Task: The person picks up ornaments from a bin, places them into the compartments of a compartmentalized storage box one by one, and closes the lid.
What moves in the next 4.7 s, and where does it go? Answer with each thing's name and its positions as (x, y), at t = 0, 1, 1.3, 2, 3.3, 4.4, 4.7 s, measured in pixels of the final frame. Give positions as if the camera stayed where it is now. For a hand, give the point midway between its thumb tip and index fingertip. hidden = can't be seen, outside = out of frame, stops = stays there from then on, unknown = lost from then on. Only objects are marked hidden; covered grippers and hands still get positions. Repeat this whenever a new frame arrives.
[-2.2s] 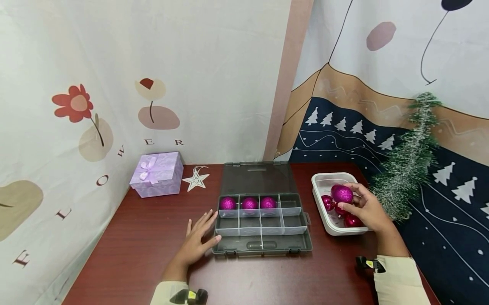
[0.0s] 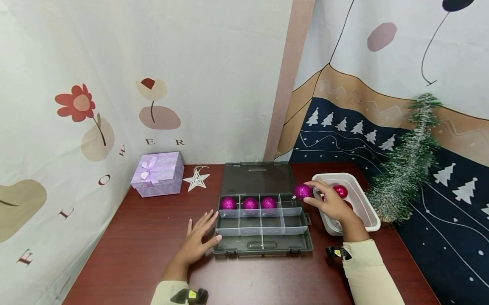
glittery purple ball ornament: (303, 192) (292, 197) (290, 200) stops
right hand: (298, 193) (286, 196) (285, 198) (284, 200) (317, 191) (321, 200) (321, 202)

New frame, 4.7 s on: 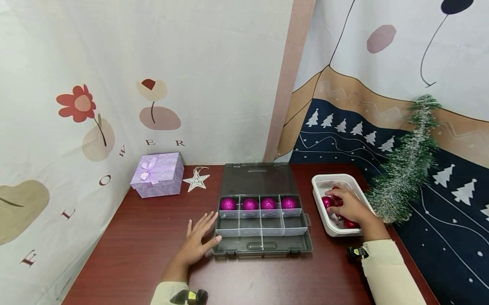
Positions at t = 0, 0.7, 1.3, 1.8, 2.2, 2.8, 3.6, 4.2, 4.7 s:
shiny magenta ball ornament: (327, 202) (328, 201) (332, 195) (334, 191) (331, 186) (320, 184) (294, 189) (277, 195) (263, 198)
right hand: (320, 203) (321, 202) (327, 193) (330, 187) (326, 185) (312, 185) (288, 191) (269, 196) (255, 200)

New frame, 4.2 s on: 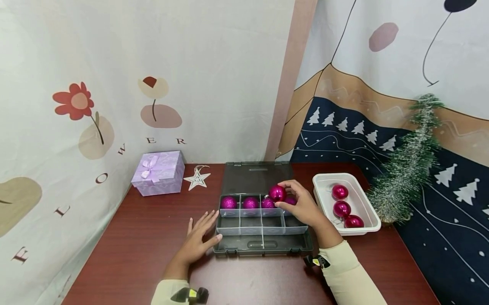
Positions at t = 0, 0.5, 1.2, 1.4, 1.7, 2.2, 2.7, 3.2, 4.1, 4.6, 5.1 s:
shiny magenta ball ornament: (277, 194) (263, 197) (248, 200) (245, 200) (237, 206) (231, 214) (230, 219) stops
right hand: (270, 195) (256, 199) (240, 201) (237, 202) (229, 206) (222, 215) (220, 219) (222, 217) (250, 207) (274, 202) (294, 199)

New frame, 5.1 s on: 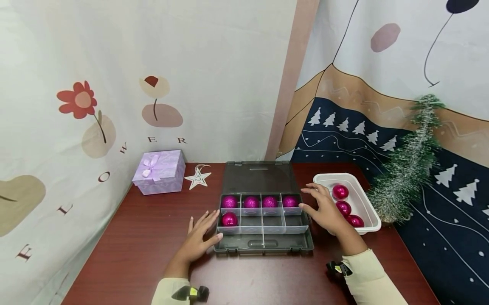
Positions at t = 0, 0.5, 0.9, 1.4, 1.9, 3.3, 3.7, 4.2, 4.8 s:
shiny magenta ball ornament: (341, 191) (341, 191) (341, 191) (340, 192) (340, 192) (338, 192) (340, 188) (339, 185) (331, 183)
right hand: (295, 198) (310, 192) (319, 189) (327, 189) (327, 189) (327, 190) (328, 189) (330, 185) (323, 183)

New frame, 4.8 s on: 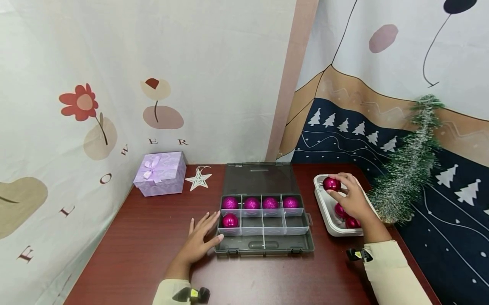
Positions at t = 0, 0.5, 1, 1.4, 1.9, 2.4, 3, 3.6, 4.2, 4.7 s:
shiny magenta ball ornament: (332, 184) (319, 185) (305, 188) (292, 190) (278, 194) (264, 201) (254, 211) (253, 216) (252, 220) (251, 221)
right hand: (323, 184) (310, 186) (296, 188) (284, 190) (269, 195) (255, 203) (245, 213) (244, 218) (244, 218) (254, 213)

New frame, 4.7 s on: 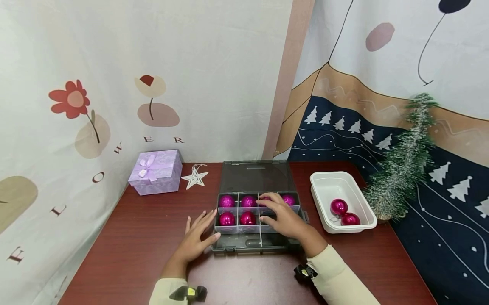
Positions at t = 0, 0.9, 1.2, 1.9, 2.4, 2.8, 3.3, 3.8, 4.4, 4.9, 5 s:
shiny magenta ball ornament: (338, 207) (338, 207) (338, 207) (338, 207) (338, 207) (338, 207) (338, 207) (337, 204) (337, 196) (332, 187) (331, 187)
right hand: (251, 211) (283, 200) (296, 196) (317, 193) (326, 194) (326, 197) (327, 203) (328, 203) (327, 194) (324, 187) (324, 186)

